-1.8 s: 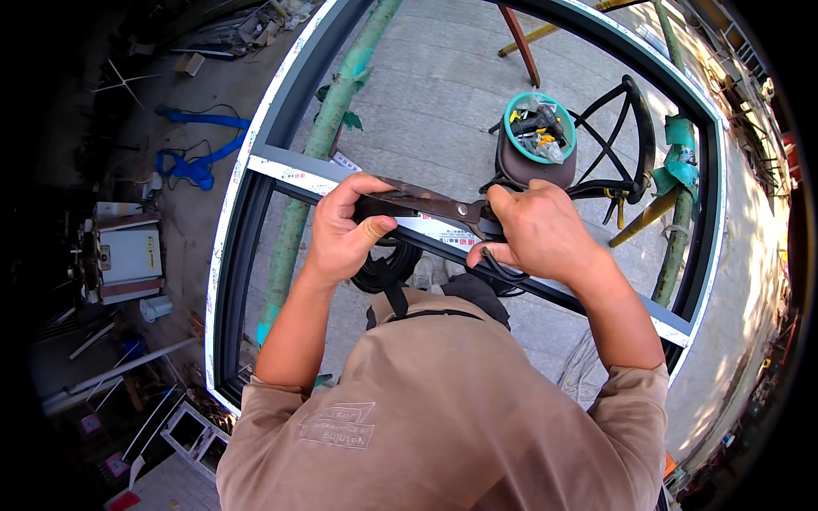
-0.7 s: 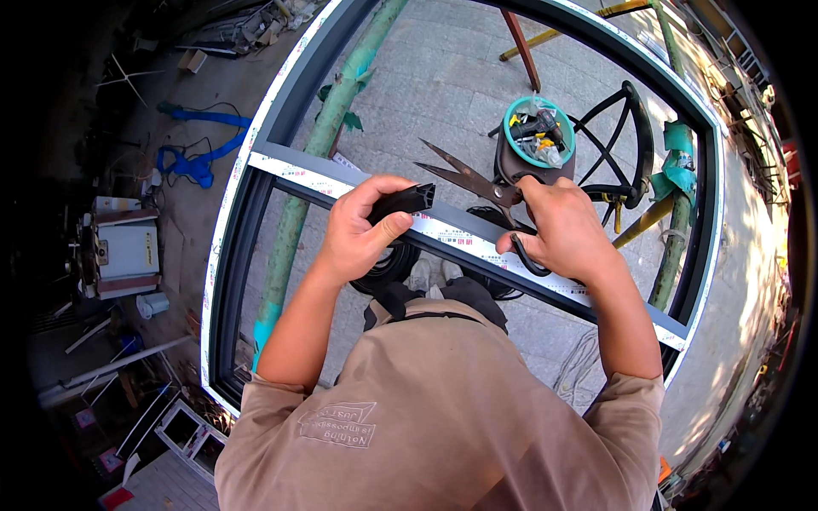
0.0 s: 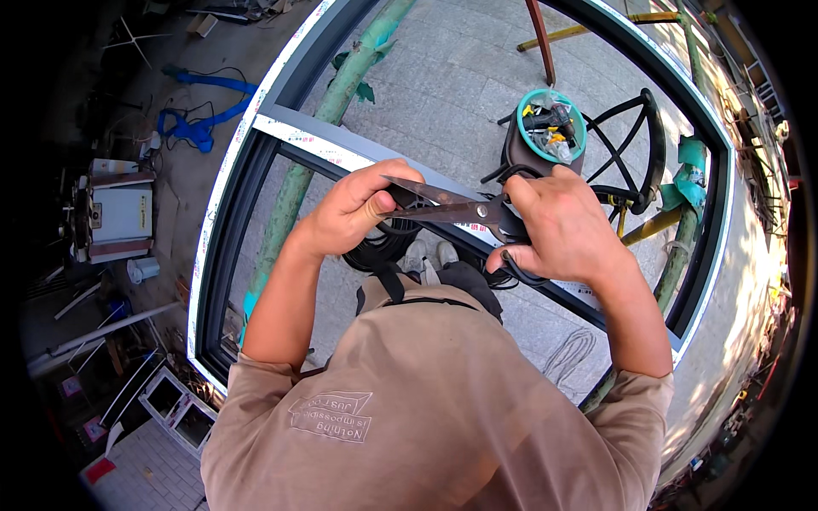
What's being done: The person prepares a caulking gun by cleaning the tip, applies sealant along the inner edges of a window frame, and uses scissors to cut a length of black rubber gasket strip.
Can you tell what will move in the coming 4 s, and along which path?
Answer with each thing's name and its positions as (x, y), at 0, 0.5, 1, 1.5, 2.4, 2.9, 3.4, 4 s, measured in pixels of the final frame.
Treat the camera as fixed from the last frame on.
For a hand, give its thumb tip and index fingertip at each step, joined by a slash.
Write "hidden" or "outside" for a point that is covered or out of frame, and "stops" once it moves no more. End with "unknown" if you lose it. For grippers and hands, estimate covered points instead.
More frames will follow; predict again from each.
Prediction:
large black-handled scissors: (482, 212) (465, 208) (485, 182) (510, 158) (491, 178) (487, 185) (489, 171) (499, 169)
black rubber gasket strip: (401, 197) (395, 195) (410, 195) (420, 185) (414, 173) (415, 178) (414, 167) (416, 167)
left hand: (395, 205)/(420, 189) (386, 197)/(414, 188) (405, 205)/(421, 189) (432, 203)/(426, 176) (438, 181)/(433, 162) (436, 185)/(432, 175) (435, 175)/(431, 168) (428, 179)/(433, 165)
right hand: (491, 269)/(530, 210) (476, 260)/(515, 205) (485, 236)/(529, 193) (495, 214)/(537, 177) (494, 227)/(541, 189) (491, 231)/(536, 198) (493, 220)/(537, 186) (498, 220)/(539, 181)

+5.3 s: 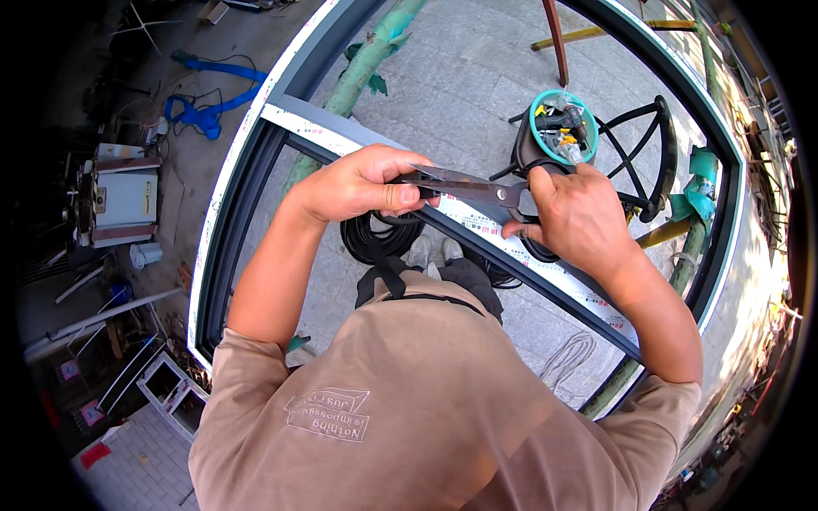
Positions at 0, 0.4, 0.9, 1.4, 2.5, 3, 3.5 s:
large black-handled scissors: (500, 194) (501, 192) (519, 169) (509, 190) (519, 165) (519, 168) (508, 197)
left hand: (422, 200)/(440, 199) (424, 198)/(436, 202) (430, 194)/(437, 199) (432, 201)/(444, 201) (430, 204)/(440, 206) (440, 195)/(450, 196) (441, 217)/(456, 204)
right hand: (511, 235)/(551, 199) (510, 226)/(552, 198) (516, 218)/(560, 180) (514, 237)/(557, 195) (515, 214)/(560, 184) (518, 221)/(559, 184) (517, 244)/(555, 198)

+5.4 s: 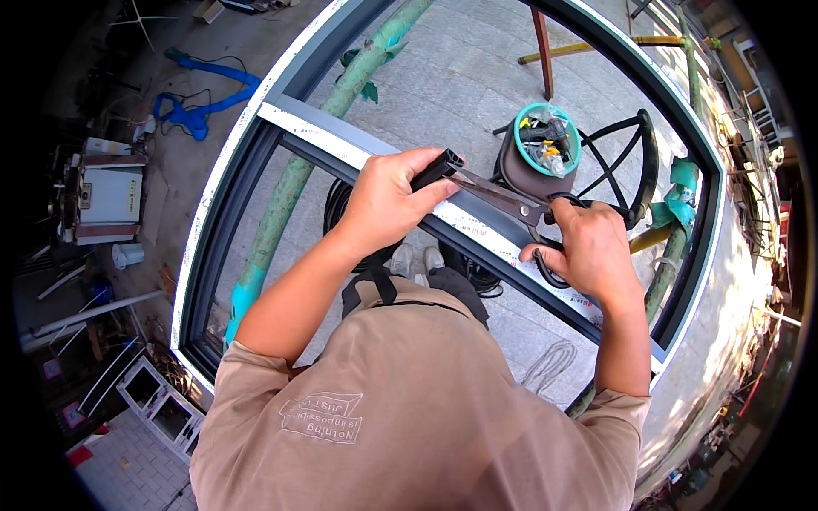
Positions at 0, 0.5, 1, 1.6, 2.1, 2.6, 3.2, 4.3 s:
large black-handled scissors: (524, 211) (525, 213) (524, 215) (517, 213) (548, 189) (529, 194) (518, 195) (471, 200)
left hand: (450, 186)/(454, 165) (453, 187)/(454, 164) (449, 189)/(455, 164) (451, 187)/(454, 163) (454, 186)/(452, 171) (453, 177)/(446, 172) (451, 176)/(443, 174) (437, 171)/(439, 157)
right hand: (523, 261)/(566, 227) (522, 260)/(567, 233) (523, 264)/(570, 236) (518, 261)/(563, 238) (525, 239)/(570, 225) (509, 243)/(555, 226) (503, 245)/(549, 227) (447, 252)/(501, 230)

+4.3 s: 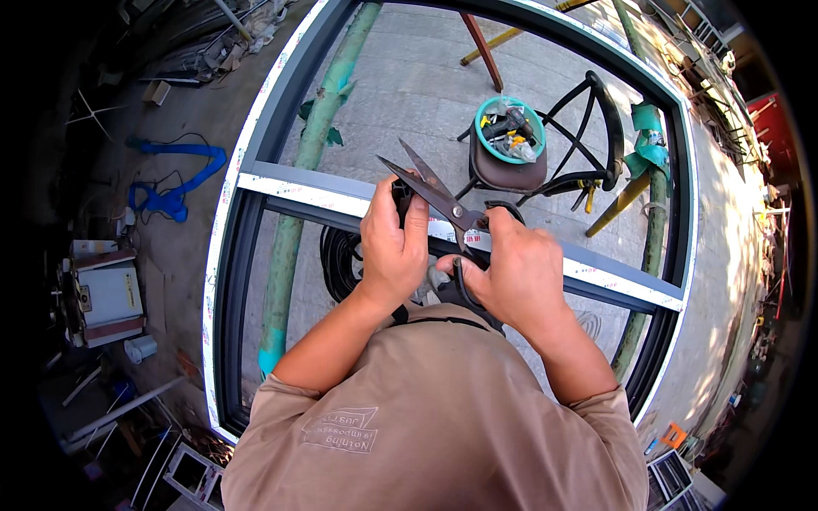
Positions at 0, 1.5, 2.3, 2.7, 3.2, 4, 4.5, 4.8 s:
large black-handled scissors: (458, 212) (488, 214) (496, 216) (491, 214) (469, 204) (460, 211) (465, 203) (442, 233)
black rubber gasket strip: (403, 198) (413, 200) (410, 187) (385, 190) (354, 217) (353, 211) (354, 207) (348, 231)
left hand: (419, 195)/(417, 182) (427, 200)/(431, 191) (425, 188)/(431, 181) (400, 192)/(410, 177) (363, 222)/(373, 210) (365, 233)/(367, 187) (377, 207)/(373, 177) (334, 249)/(361, 232)
right hand: (449, 266)/(492, 230) (449, 258)/(495, 248) (465, 254)/(505, 246) (460, 254)/(494, 243) (448, 250)/(474, 229) (446, 269)/(460, 251) (442, 261)/(459, 250) (410, 301)/(427, 270)

